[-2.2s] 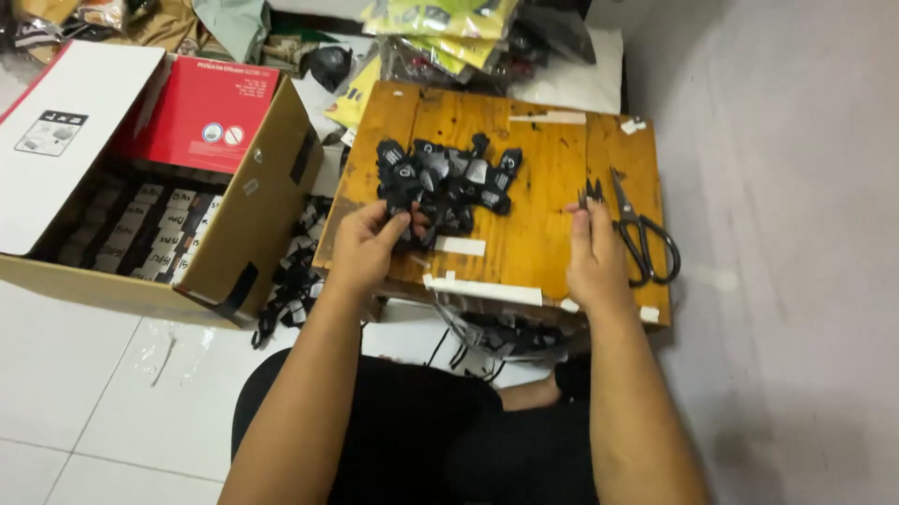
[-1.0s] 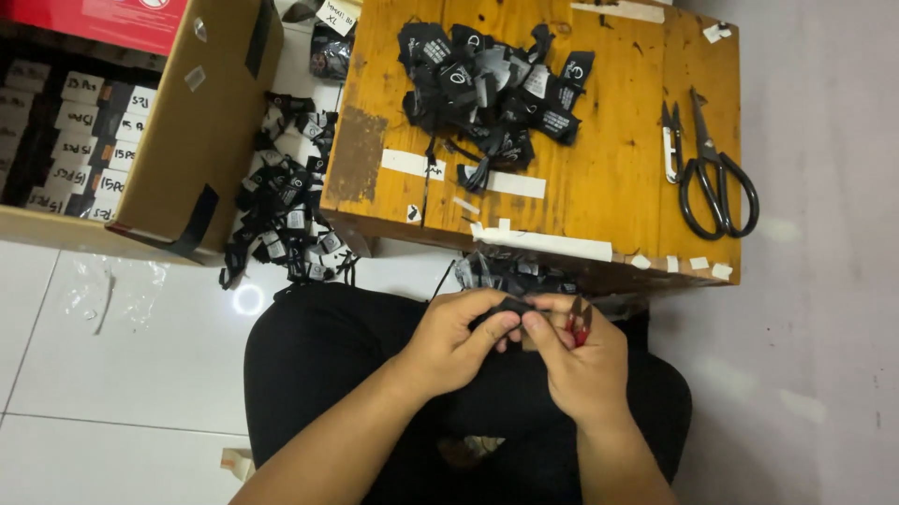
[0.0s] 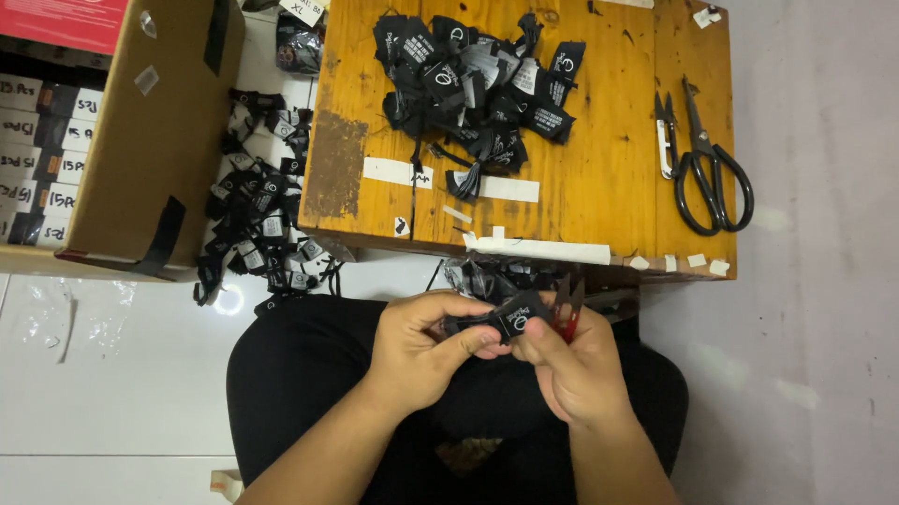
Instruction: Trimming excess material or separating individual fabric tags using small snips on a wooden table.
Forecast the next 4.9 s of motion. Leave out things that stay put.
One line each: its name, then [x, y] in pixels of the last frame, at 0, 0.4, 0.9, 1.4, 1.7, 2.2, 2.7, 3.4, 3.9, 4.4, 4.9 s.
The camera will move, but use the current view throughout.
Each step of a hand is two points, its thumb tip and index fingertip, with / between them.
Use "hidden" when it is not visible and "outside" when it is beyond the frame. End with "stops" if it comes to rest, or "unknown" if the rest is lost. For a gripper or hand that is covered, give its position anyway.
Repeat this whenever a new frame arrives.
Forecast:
bundle of black fabric tags: [506, 317] [485, 304] [463, 297] [465, 298] [457, 308] [449, 298] stops
red thread snips: [566, 311] [552, 305] [520, 292] [530, 292] [527, 305] [523, 317] [516, 336] [501, 324] stops
left hand: [489, 339]/[487, 316] [476, 320]/[479, 299] [453, 284]/[455, 282] [456, 283]/[454, 266] [473, 321]/[468, 295] [449, 309]/[459, 279] [459, 309]/[458, 270] [460, 309]/[460, 281] stops
right hand: [531, 324]/[519, 319] [509, 314]/[506, 310] [470, 297]/[484, 313] [482, 290]/[502, 317] [478, 307]/[490, 325] [525, 312]/[497, 308] [506, 341]/[498, 313] [493, 331]/[488, 310] [487, 328]/[483, 304] stops

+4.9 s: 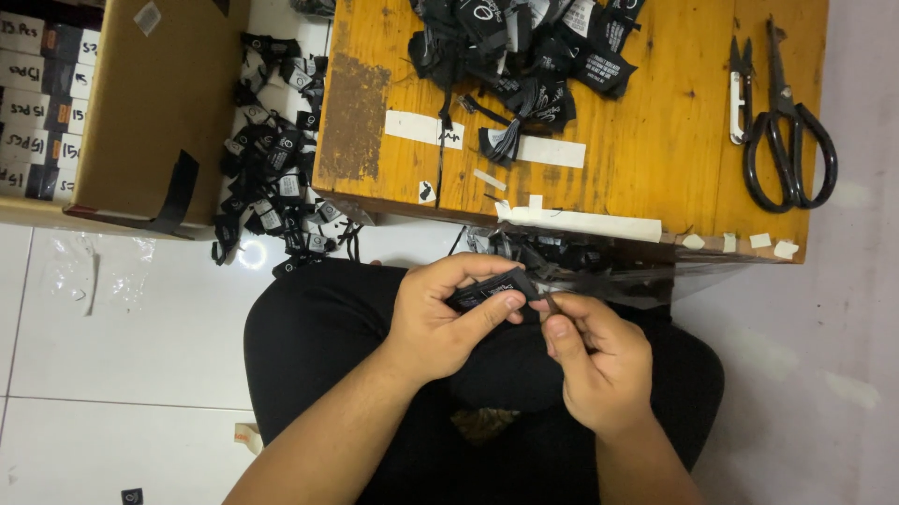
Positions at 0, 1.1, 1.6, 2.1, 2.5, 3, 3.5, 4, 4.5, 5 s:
bundle of black fabric tags: [494, 289] [419, 313] [432, 314] [437, 311] [454, 354] [503, 293] [512, 300] [525, 298] stops
red thread snips: [552, 309] [564, 175] [704, 161] stops
white thread snips: [740, 93] [740, 93] [740, 93] [649, 102] [721, 146] [700, 302] [713, 310] [725, 301] [714, 299] [700, 298]
left hand: [513, 305]/[516, 272] [431, 320]/[431, 296] [445, 322]/[447, 299] [450, 320]/[452, 297] [458, 357]/[455, 346] [509, 302]/[514, 290] [522, 313]/[523, 298] [541, 309]/[547, 303] [544, 310]/[545, 304] [543, 313]/[545, 311]
right hand: [549, 322]/[541, 304] [525, 181]/[546, 169] [569, 159]/[587, 134] [566, 153]/[571, 150] [606, 201]/[613, 166] [569, 319]/[549, 285] [565, 333]/[549, 311] [566, 328]/[551, 316] stops

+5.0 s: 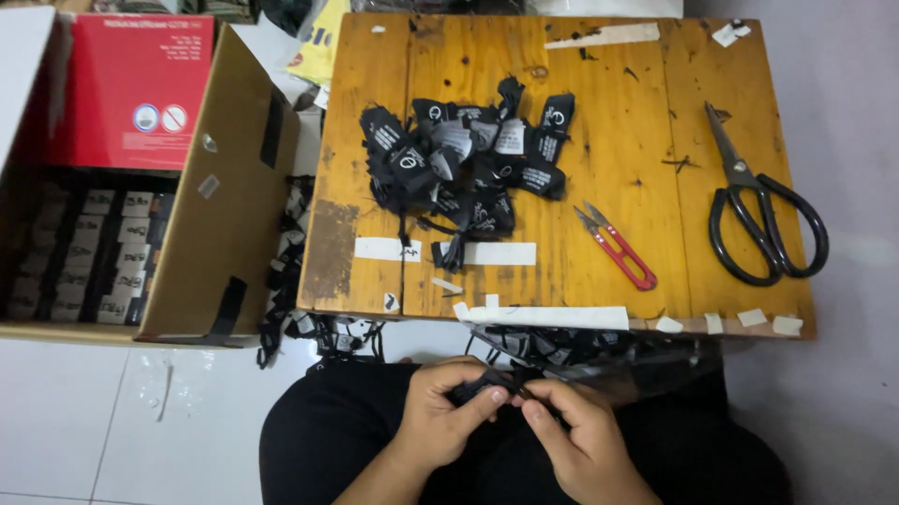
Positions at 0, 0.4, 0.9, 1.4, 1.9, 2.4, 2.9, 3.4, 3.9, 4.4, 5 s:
bundle of black fabric tags: [486, 384] [484, 383] [483, 379] [479, 375] [495, 379] [441, 355] [493, 374] [497, 367] [468, 354] [497, 359] [508, 365]
white thread snips: [527, 394] [527, 392] [524, 389] [539, 387] [559, 396] [541, 420] [558, 394] [562, 381] [541, 374] [566, 379] [569, 374]
left hand: [501, 396]/[503, 393] [500, 395]/[502, 389] [498, 392]/[500, 386] [496, 386]/[500, 372] [496, 386]/[497, 365] [451, 363]/[463, 341] [494, 388]/[497, 388] [495, 380]/[500, 378] [486, 366]/[475, 352] [500, 380]/[504, 369] [494, 375]/[515, 362]
right hand: [528, 409]/[519, 401] [525, 406]/[517, 400] [523, 402]/[515, 402] [538, 397]/[524, 388] [519, 405]/[523, 375] [506, 422]/[521, 428] [512, 403]/[523, 375] [530, 387]/[529, 366] [542, 387]/[530, 374] [529, 379]/[535, 370] [530, 380]/[537, 361]

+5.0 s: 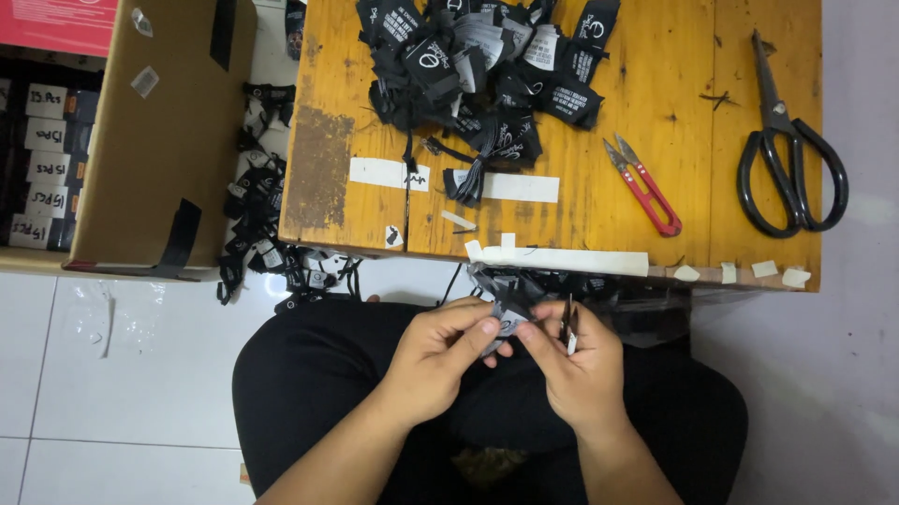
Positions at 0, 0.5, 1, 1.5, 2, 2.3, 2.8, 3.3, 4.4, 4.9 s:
bundle of black fabric tags: [504, 317] [501, 319] [477, 319] [466, 313] [469, 317] [469, 317] [471, 320] [474, 322] [481, 325] [482, 327]
white thread snips: [569, 327] [578, 336] [568, 334] [528, 335] [519, 328] stops
left hand: [493, 329]/[515, 315] [488, 324]/[503, 303] [489, 321]/[491, 312] [481, 312]/[482, 305] [487, 319]/[486, 310] [486, 319]/[485, 310] [488, 321]/[490, 313] [491, 323]/[493, 314] [494, 328]/[493, 320] [497, 329]/[496, 321]
right hand: [524, 332]/[532, 314] [528, 333]/[538, 325] [531, 336]/[528, 323] [531, 345]/[511, 347] [523, 341]/[508, 346] [520, 340]/[505, 344] [521, 338]/[506, 343] [518, 338]/[505, 345] [520, 339]/[510, 339] [518, 336]/[508, 334]

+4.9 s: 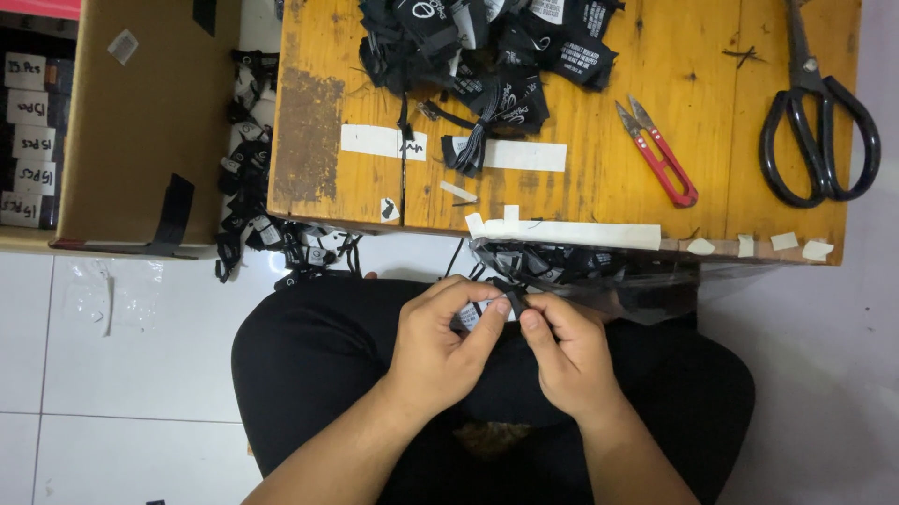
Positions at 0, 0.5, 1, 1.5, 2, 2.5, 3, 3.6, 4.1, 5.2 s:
bundle of black fabric tags: [486, 307] [484, 305] [473, 284] [498, 299] [491, 301] [476, 299] [487, 308] [493, 298] [494, 303] [497, 305]
white thread snips: [524, 304] [528, 304] [531, 385] [569, 313] [557, 320] [555, 358] [560, 334] [576, 333] [571, 330] [564, 342]
left hand: [501, 310]/[500, 300] [497, 309]/[496, 300] [486, 302]/[483, 313] [504, 332]/[494, 327] [482, 334]/[481, 327] [489, 312]/[469, 313] [484, 316]/[465, 306] [497, 317]/[488, 285] [500, 317]/[495, 291] [494, 332]/[489, 326]
right hand: [523, 316]/[513, 314] [529, 317]/[517, 329] [529, 412]/[504, 394] [519, 317]/[533, 302] [523, 319]/[525, 280] [520, 354]/[529, 370] [521, 324]/[520, 313] [531, 329]/[536, 311] [526, 326]/[536, 320] [513, 338]/[520, 301]

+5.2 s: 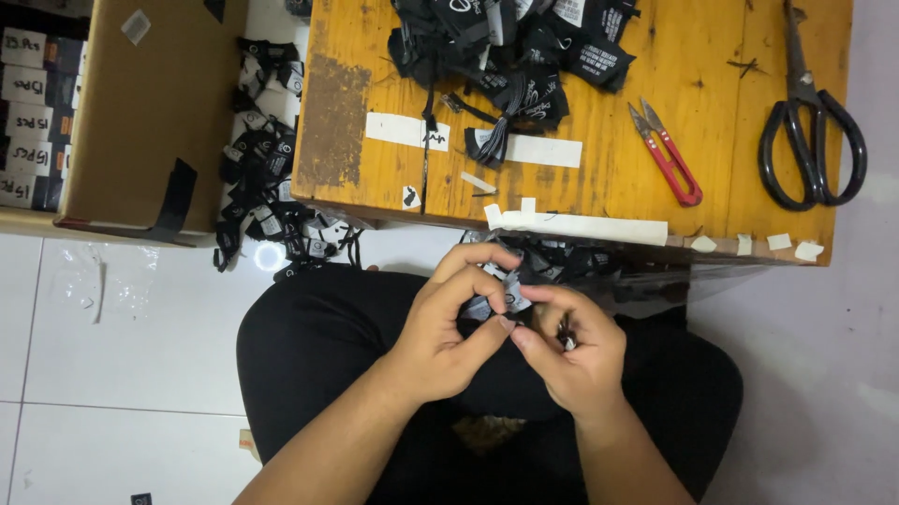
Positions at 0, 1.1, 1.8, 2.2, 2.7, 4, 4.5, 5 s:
bundle of black fabric tags: [504, 297] [490, 312] [495, 315] [494, 316] [492, 315] [511, 308] [514, 309] [499, 310]
white thread snips: [566, 335] [540, 315] [534, 318] [531, 317] [530, 316] [574, 322] [576, 322] [580, 333]
left hand: [503, 322]/[499, 316] [506, 312]/[503, 280] [510, 319]/[509, 284] [508, 319]/[507, 284] [509, 318]/[507, 282] [516, 344]/[461, 356] [515, 351]/[464, 362] [506, 316]/[503, 286]
right hand: [516, 332]/[525, 295] [550, 321]/[522, 331] [546, 324]/[520, 342] [543, 324]/[524, 348] [539, 324]/[527, 345] [530, 328]/[532, 320] [533, 332]/[540, 320] [533, 326]/[541, 318]

